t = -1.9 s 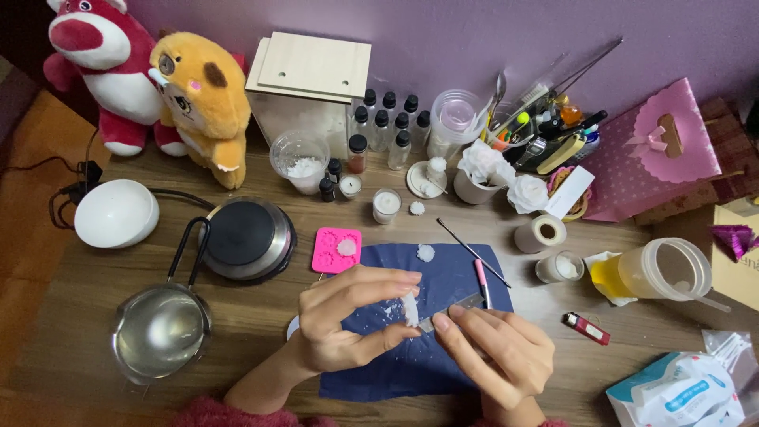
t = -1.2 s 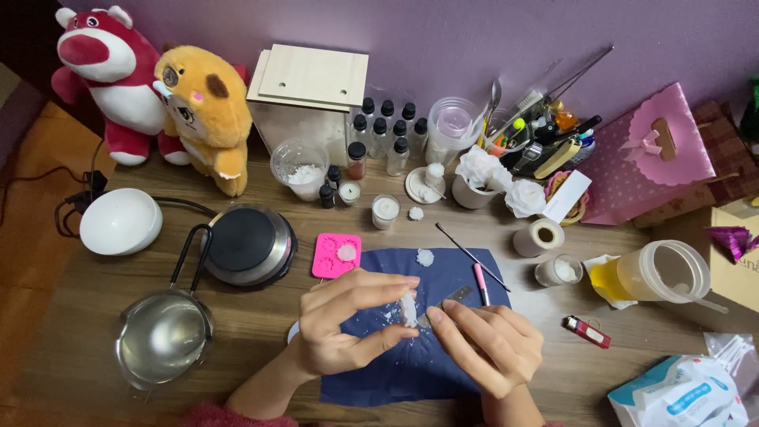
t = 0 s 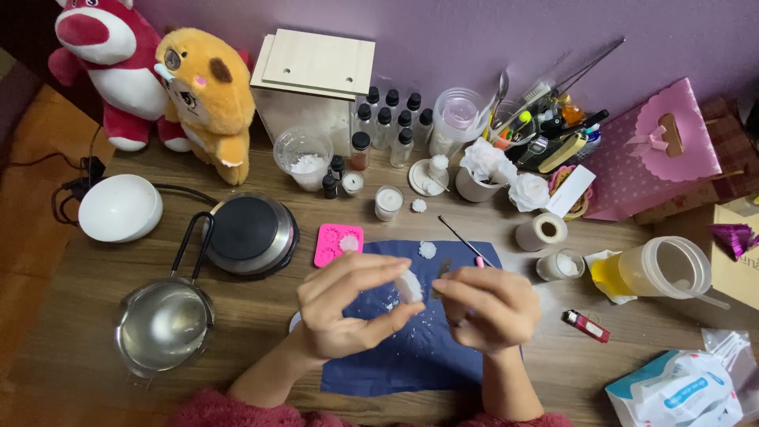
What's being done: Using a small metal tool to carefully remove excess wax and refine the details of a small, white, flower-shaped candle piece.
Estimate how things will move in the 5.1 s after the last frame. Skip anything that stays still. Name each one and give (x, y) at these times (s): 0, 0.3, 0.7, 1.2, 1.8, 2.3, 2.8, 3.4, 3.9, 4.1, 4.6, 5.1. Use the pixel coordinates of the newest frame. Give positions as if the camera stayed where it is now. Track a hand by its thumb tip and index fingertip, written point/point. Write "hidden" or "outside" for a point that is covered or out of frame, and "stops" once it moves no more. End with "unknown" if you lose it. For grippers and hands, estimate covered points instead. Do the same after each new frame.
white wax flower: (408, 287) (415, 288) (423, 292) (424, 294) (423, 292) (423, 296) (424, 299) (423, 296) (416, 286) (417, 291) (418, 290) (422, 300)
small flat metal blade: (442, 276) (440, 282) (441, 290) (443, 293) (442, 293) (441, 299) hidden hidden (452, 296) (442, 301) (449, 302) (440, 308)
left hand: (421, 301)/(404, 266) (421, 302)/(417, 269) (429, 310)/(423, 270) (431, 315)/(425, 273) (430, 317)/(425, 271) (426, 319)/(427, 276) (424, 320)/(428, 277) (425, 316)/(427, 275) (422, 310)/(421, 266) (420, 313)/(423, 273) (421, 310)/(421, 271) (425, 322)/(426, 279)
right hand: (458, 280)/(439, 285) (448, 282)/(438, 279) (446, 283)/(437, 281) (453, 282)/(440, 281) (461, 277)/(442, 283) (464, 295)/(437, 289) (465, 282)/(437, 292) (444, 290)/(435, 299) (450, 293)/(452, 298) (438, 298)/(449, 302) (468, 287)/(445, 297) (466, 290)/(438, 298)

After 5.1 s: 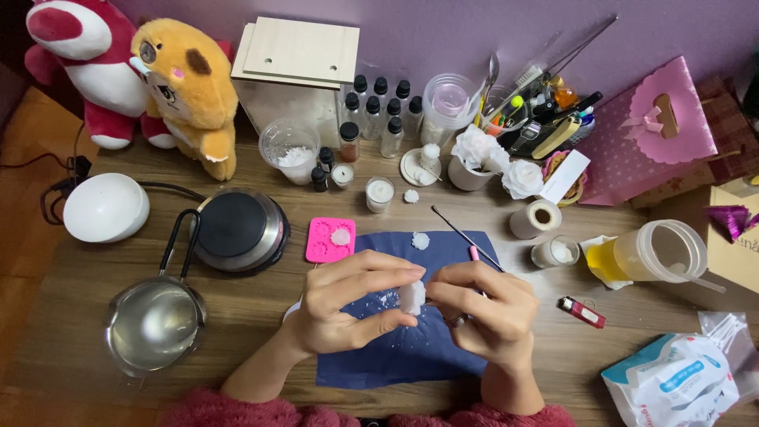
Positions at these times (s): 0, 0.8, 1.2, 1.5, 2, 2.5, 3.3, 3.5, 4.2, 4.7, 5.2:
small flat metal blade: (432, 304) (438, 301) (432, 296) (433, 296) (434, 299) hidden hidden hidden hidden (452, 310) (450, 291)
left hand: (415, 319)/(415, 276) (407, 310)/(411, 274) (410, 312)/(418, 279) (408, 313)/(421, 278) (408, 319)/(420, 280) (411, 317)/(419, 280) (413, 312)/(416, 280) (416, 317)/(418, 280) (418, 313)/(419, 277) (416, 314)/(411, 285) (412, 314)/(395, 279)
right hand: (459, 284)/(429, 293) (445, 295)/(434, 296) (463, 291)/(431, 290) (470, 295)/(435, 290) (470, 301)/(435, 291) (469, 278)/(436, 290) (462, 273)/(433, 287) (465, 277)/(431, 292) (463, 268)/(433, 280) (479, 287)/(451, 296) (430, 310)/(433, 297)

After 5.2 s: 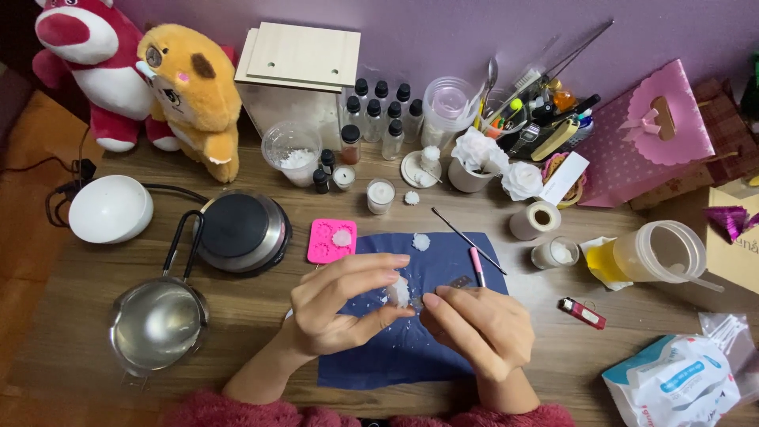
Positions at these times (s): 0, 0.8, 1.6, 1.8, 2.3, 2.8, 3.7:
left hand: (411, 311)/(393, 277) (412, 313)/(401, 276) (410, 310)/(404, 282) (412, 314)/(404, 283) (418, 325)/(413, 280) (418, 323)/(415, 280) (424, 318)/(412, 277)

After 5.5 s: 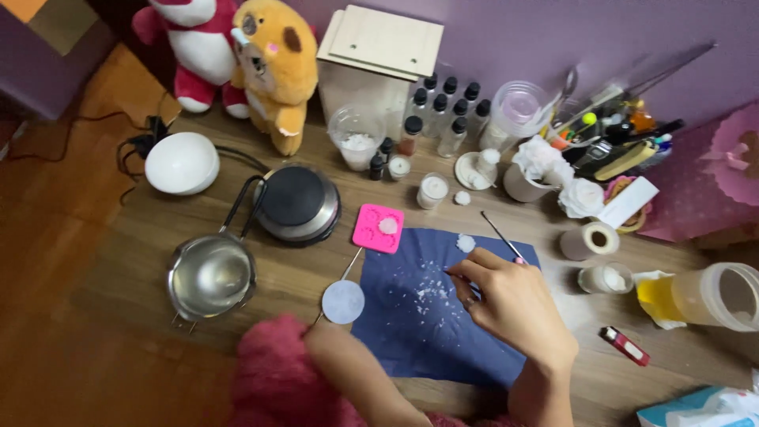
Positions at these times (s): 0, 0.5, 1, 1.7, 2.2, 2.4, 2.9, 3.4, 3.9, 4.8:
white wax flower: hidden hidden hidden (452, 232) (469, 252) (469, 251) (461, 256) (467, 268) (465, 268) (465, 258)
small flat metal blade: (448, 273) (445, 287) (451, 287) (490, 269) (530, 250) (535, 246) (522, 260) (510, 274) (510, 277) (506, 266)
right hand: (461, 280)/(455, 280) (462, 295)/(460, 298) (464, 295)/(465, 296) (487, 255)/(479, 250) (535, 266)/(526, 259) (524, 264)/(520, 265) (514, 280)/(503, 284) (509, 288)/(493, 285) (492, 292)/(487, 286) (492, 273)/(489, 275)

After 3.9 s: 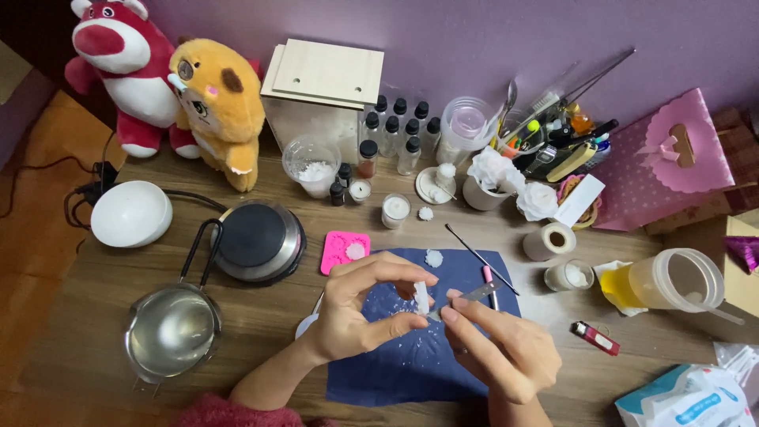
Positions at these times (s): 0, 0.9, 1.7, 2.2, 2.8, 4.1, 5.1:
white wax flower: (421, 298) (422, 286) (428, 298) (430, 312) (414, 289) (440, 332) (425, 307)
small flat metal blade: (467, 299) (464, 286) (461, 287) (464, 293) hidden hidden (451, 314)
left hand: (428, 323)/(430, 281) (430, 307)/(424, 272) (433, 315)/(433, 283) (435, 327)/(430, 295) (420, 301)/(418, 270) (432, 332)/(442, 323) (430, 319)/(425, 288)
right hand: (452, 316)/(447, 311) (451, 295)/(448, 298) (449, 305)/(449, 304) (454, 308)/(459, 311) (484, 315)/(437, 296) (471, 325)/(450, 295) (459, 308)/(454, 308)

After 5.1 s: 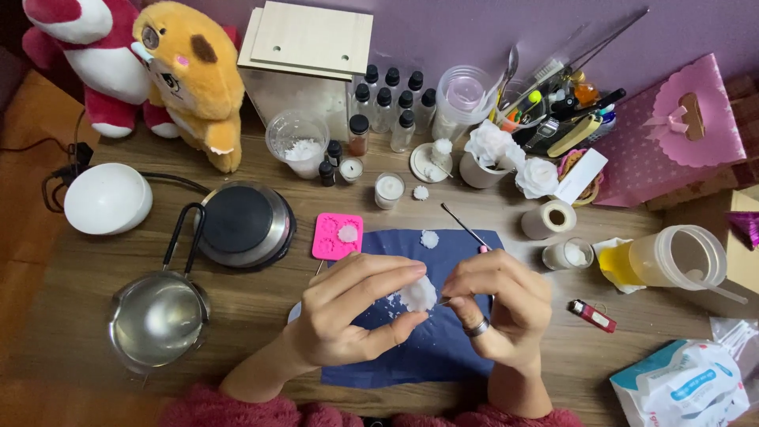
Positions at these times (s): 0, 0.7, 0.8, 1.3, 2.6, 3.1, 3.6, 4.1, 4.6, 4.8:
white wax flower: (419, 294) (426, 294) (427, 294) (420, 293) (421, 295) (421, 296) (421, 300) (424, 294) (404, 273) (403, 275)
left hand: (424, 306)/(419, 274) (426, 312)/(430, 278) (425, 312)/(431, 277) (427, 307)/(426, 275) (427, 321)/(423, 280) (428, 323)/(425, 282) (427, 324)/(426, 283) (427, 314)/(428, 279) (409, 290)/(403, 256) (416, 292)/(404, 262)
right hand: (455, 294)/(449, 293) (465, 285)/(450, 290) (467, 284)/(450, 288) (482, 295)/(445, 288) (475, 287)/(443, 290) (477, 282)/(443, 292) (462, 300)/(439, 297) (454, 296)/(443, 293) (467, 290)/(465, 293) (460, 286)/(446, 293)

